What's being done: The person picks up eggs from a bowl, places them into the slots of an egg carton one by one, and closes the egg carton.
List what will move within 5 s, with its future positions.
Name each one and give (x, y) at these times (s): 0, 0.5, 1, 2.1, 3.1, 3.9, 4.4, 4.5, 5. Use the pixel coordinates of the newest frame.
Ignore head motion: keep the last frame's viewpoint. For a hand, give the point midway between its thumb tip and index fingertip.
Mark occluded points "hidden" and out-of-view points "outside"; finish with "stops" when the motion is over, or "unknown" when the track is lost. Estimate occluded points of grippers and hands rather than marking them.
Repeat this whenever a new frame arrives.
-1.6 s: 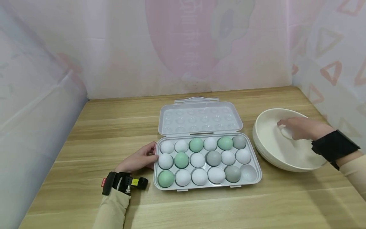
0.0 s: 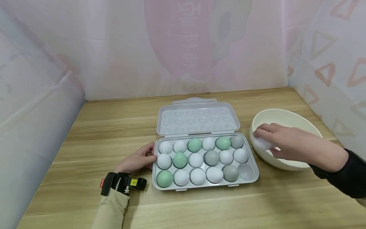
white egg: (262, 142) (247, 162) (245, 173) stops
left hand: (154, 156) (154, 156) (154, 156) (154, 155) (155, 124) (154, 122) (152, 118) stops
right hand: (259, 144) (247, 159) (244, 170) (245, 169) (269, 176) stops

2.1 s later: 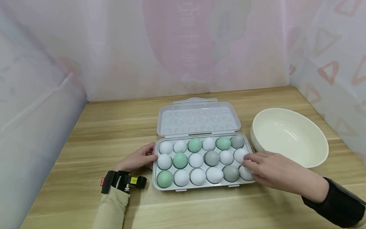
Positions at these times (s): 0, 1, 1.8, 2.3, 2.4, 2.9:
left hand: (154, 156) (156, 125) (154, 122) (153, 118) stops
right hand: (245, 169) (270, 176) stops

